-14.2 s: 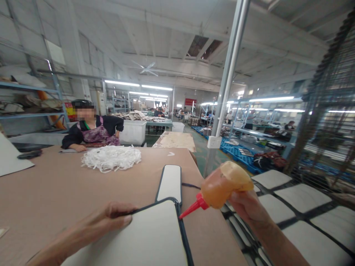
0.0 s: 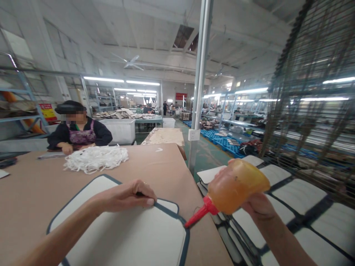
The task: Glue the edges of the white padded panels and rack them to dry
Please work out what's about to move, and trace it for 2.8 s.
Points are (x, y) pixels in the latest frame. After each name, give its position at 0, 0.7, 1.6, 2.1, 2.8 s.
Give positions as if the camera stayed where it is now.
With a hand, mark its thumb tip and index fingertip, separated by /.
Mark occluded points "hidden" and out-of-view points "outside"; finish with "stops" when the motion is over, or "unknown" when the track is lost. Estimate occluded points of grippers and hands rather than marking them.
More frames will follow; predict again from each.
glue squeeze bottle with red nozzle: (234, 188) (228, 188) (224, 199) (223, 198) (219, 186)
white padded panel with dark trim: (122, 233) (119, 238) (111, 246) (119, 233) (137, 214)
left hand: (156, 201)/(141, 212) (145, 197)/(130, 206) (138, 194)/(124, 205) (136, 190)/(127, 201) (137, 186)/(139, 195)
right hand: (243, 191)/(234, 164) (233, 196)/(232, 179) (230, 205)/(228, 174) (226, 205)/(222, 184) (220, 193)/(227, 174)

